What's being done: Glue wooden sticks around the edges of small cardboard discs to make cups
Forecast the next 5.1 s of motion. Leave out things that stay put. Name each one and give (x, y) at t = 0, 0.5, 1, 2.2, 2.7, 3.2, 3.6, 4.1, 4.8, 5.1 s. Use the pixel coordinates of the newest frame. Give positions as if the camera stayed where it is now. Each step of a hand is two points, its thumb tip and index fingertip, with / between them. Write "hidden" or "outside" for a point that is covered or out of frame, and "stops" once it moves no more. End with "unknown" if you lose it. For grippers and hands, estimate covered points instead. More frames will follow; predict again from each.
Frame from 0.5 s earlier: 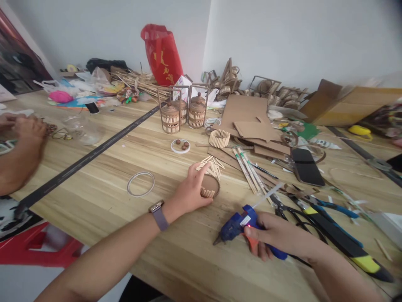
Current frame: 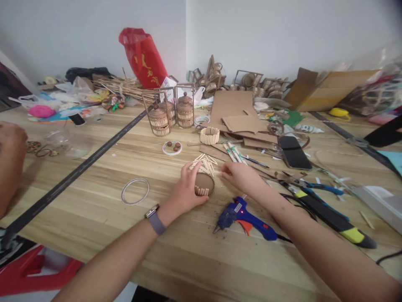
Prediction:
cardboard disc edged with sticks: (204, 185) (205, 185) (205, 185) (205, 186) (206, 186) (207, 186) (204, 186) (205, 185) (202, 199) (202, 199)
pile of short wooden sticks: (205, 163) (205, 163) (205, 163) (205, 163) (205, 163) (205, 163) (201, 161) (207, 167) (218, 176) (218, 176)
short wooden stick: hidden (213, 163) (214, 191) (210, 193) (210, 193) (210, 193) (206, 194) (205, 195) (202, 208) (201, 209)
left hand: (205, 196)/(201, 161) (206, 199)/(204, 163) (207, 198)/(204, 163) (208, 201)/(209, 164) (209, 197)/(208, 163) (207, 197)/(208, 163) (205, 199)/(206, 161) (209, 201)/(205, 159) (197, 216)/(213, 175) (197, 213)/(210, 175)
right hand: (223, 172)/(224, 176) (216, 169)/(211, 169) (217, 192)/(215, 193) (214, 193)/(213, 197) (215, 193)/(213, 198) (222, 184)/(217, 186) (207, 165)/(201, 159) (200, 180)/(190, 169) (240, 184)/(243, 192) (255, 226)/(246, 219)

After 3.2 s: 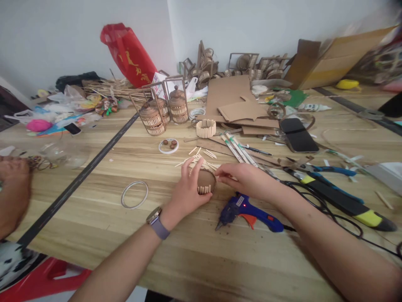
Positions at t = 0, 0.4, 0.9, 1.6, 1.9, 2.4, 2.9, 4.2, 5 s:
blue hot glue gun: (244, 209) (244, 209) (244, 209) (244, 209) (245, 209) (268, 185) (255, 203) (239, 219) (238, 219)
cardboard disc edged with sticks: (205, 182) (202, 182) (202, 182) (201, 196) (202, 196) (207, 205) (204, 194) stops
pile of short wooden sticks: (201, 158) (197, 157) (204, 162) (215, 171) stops
short wooden stick: (210, 189) (204, 191) (203, 192) (202, 206) (201, 206) (206, 216) (204, 205) stops
left hand: (208, 192)/(204, 158) (205, 195)/(201, 157) (208, 198)/(198, 155) (198, 214)/(210, 170) (198, 211)/(206, 171) (205, 223)/(214, 179) (204, 212)/(205, 169) stops
right hand: (220, 179)/(216, 181) (204, 161)/(198, 155) (200, 175)/(189, 165) (239, 176)/(244, 185) (259, 218)/(250, 212) (262, 203)/(266, 208) (246, 214)/(249, 219) (237, 225)/(240, 228) (237, 224)/(241, 227)

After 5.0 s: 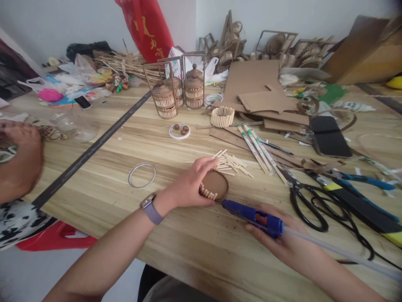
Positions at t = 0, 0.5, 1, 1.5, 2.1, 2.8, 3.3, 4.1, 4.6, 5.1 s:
blue hot glue gun: (259, 218) (270, 215) (262, 234) (262, 234) (262, 234) (262, 234) (262, 234) (262, 234) (262, 234) (261, 215)
short wooden stick: (247, 173) (247, 173) (247, 173) (246, 170) (226, 196) (218, 197) (218, 197) (219, 197) (218, 194) (218, 193)
right hand: (248, 220)/(251, 224) (258, 224)/(260, 230) (265, 199)/(280, 212) (256, 174)/(249, 169) (229, 198)/(228, 200) (221, 197)/(223, 204) (218, 196)/(224, 204) (224, 196)/(225, 197) unknown

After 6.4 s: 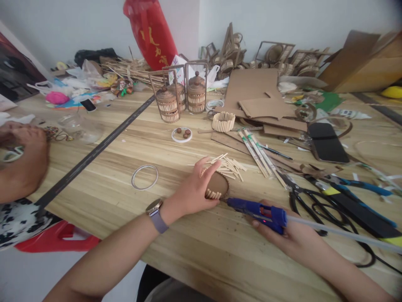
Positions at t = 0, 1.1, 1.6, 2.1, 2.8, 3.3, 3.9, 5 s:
blue hot glue gun: (263, 213) (262, 216) (272, 219) (264, 225) stops
short wooden stick: (239, 174) (239, 174) (239, 174) (239, 174) (244, 181) (243, 177) (222, 197) (221, 197)
right hand: (254, 218)/(251, 220) (255, 219)/(251, 220) (263, 230)/(268, 237) unknown

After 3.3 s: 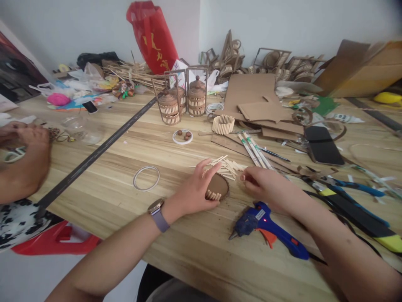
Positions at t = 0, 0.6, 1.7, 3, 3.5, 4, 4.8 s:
blue hot glue gun: (263, 222) (263, 222) (263, 222) hidden (279, 196) (266, 206) (264, 208)
short wooden stick: (242, 178) (222, 197) stops
right hand: (246, 182)/(245, 187) (227, 198)/(225, 203) (224, 196)/(227, 205) unknown

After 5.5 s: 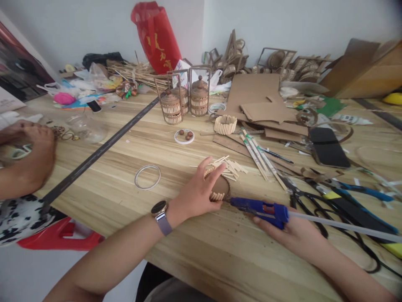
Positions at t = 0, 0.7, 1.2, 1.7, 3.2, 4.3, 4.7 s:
blue hot glue gun: (264, 211) (264, 210) (266, 219) (261, 221) stops
right hand: (254, 216)/(251, 220) (254, 216)/(249, 218) (263, 227)/(269, 240) (258, 194)/(267, 202) (233, 199)/(227, 204) (230, 194)/(228, 199) (228, 195)/(229, 200)

